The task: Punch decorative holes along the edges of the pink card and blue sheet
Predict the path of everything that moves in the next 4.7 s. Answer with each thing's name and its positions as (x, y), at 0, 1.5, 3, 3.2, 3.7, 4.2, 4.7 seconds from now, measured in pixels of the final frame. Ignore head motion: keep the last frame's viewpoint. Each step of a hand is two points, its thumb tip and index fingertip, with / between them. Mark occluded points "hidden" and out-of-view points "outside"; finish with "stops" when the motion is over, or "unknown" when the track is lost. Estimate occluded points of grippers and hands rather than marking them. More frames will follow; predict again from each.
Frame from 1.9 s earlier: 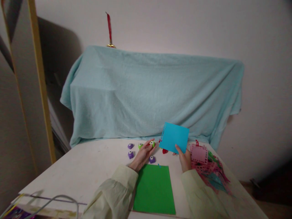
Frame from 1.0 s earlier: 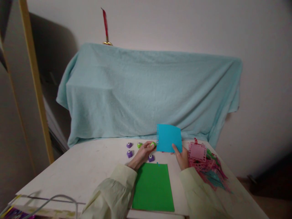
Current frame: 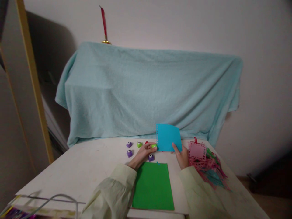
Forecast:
blue paper sheet: (169, 138) (165, 139) (164, 140) (163, 139) (165, 139) (167, 137) (167, 137)
green craft punch: (154, 147) (154, 149) (152, 148) (151, 147) (152, 146) (148, 143) (143, 142)
left hand: (156, 149)/(156, 144) (157, 152)/(156, 147) (156, 150)/(155, 147) (155, 149)/(154, 147) (156, 148)/(155, 145) (147, 139)/(150, 142) (141, 138)/(147, 142)
right hand: (174, 145)/(173, 145) (172, 145)/(170, 147) (169, 146)/(169, 151) (168, 147)/(168, 152) (170, 146)/(169, 151) (172, 144)/(171, 151) (172, 145)/(171, 150)

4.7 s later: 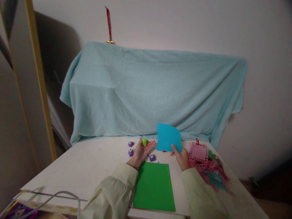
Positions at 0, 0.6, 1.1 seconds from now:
left hand: (143, 137)/(148, 142) (142, 137)/(144, 143) (140, 136)/(141, 147)

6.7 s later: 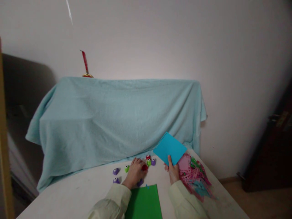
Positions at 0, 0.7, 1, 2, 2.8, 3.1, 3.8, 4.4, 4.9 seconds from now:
blue paper sheet: (170, 150) (169, 150) (169, 150) hidden hidden (158, 155) (155, 157) stops
red craft punch: (145, 167) (148, 162) (142, 161) (137, 158) (137, 159) (136, 158) (138, 162) stops
left hand: (146, 171)/(146, 167) (148, 165)/(150, 160) (147, 166)/(145, 161) (142, 163)/(142, 157) (142, 164)/(144, 158) (142, 164)/(144, 158) (144, 168)/(144, 162) stops

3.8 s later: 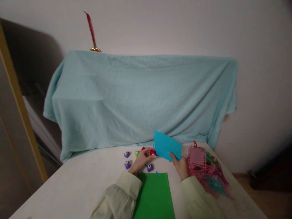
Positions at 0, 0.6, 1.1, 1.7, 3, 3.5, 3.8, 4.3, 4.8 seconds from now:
blue paper sheet: (167, 147) (168, 146) (168, 147) (166, 148) (167, 144) (169, 143) (169, 144) (178, 140) (174, 141)
left hand: (156, 157)/(156, 151) (156, 157)/(155, 151) (156, 157)/(155, 151) (157, 156)/(154, 153) (156, 154)/(155, 150) (155, 153)/(155, 148) (154, 152)/(154, 148) (149, 147)/(150, 148) (151, 149)/(153, 149)
right hand: (171, 154)/(172, 161) (171, 154)/(172, 161) (171, 154)/(172, 162) (170, 155)/(171, 163) (172, 154)/(173, 161) (172, 153)/(173, 161) (173, 153)/(173, 161) (179, 150)/(179, 158) (176, 151)/(177, 159)

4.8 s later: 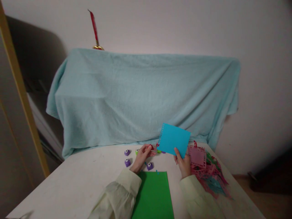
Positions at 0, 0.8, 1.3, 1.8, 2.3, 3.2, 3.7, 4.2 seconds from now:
blue paper sheet: (174, 141) (174, 140) (174, 140) (173, 140) (171, 141) (169, 143) stops
red craft punch: (151, 147) (153, 149) (154, 151) stops
left hand: (151, 147)/(153, 148) (154, 151)/(155, 148) (157, 155)/(158, 150) (157, 155)/(158, 150) (157, 154)/(157, 148) (156, 156)/(157, 150) stops

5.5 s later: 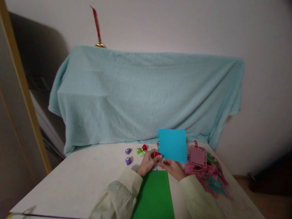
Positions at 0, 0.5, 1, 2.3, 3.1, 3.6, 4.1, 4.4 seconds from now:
blue paper sheet: (173, 145) hidden hidden (180, 146) (178, 145) (177, 145) (177, 152) (173, 152)
left hand: (162, 156)/(160, 156) (161, 157)/(160, 156) (161, 157)/(161, 155) (154, 148)/(157, 151) (162, 157)/(163, 158) (163, 158)/(163, 157) (163, 159)/(166, 161) (164, 160)/(167, 161)

